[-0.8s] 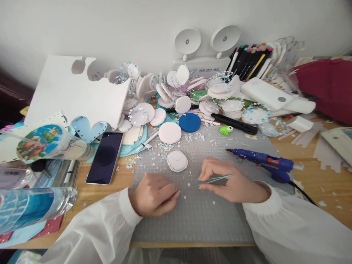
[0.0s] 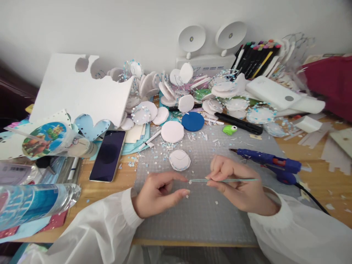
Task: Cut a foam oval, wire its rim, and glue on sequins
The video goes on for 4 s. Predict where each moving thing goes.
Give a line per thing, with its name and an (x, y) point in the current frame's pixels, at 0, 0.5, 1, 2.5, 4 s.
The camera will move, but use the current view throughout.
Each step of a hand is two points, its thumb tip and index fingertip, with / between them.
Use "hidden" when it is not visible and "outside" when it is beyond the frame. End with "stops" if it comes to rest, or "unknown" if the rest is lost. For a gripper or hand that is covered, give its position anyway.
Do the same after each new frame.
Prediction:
teal tweezers: (223, 180) (222, 184) (220, 177) (219, 172) (171, 203)
blue hot glue gun: (272, 161) (272, 161) (272, 161) (272, 161) (276, 154)
left hand: (186, 193)/(186, 184) (187, 187)/(191, 188) (187, 186)/(189, 189) (186, 186)/(189, 191) (178, 179)/(177, 195)
right hand: (210, 182)/(215, 185) (207, 185)/(212, 188) (208, 181)/(214, 180) (207, 173)/(215, 176) (254, 162)/(272, 173)

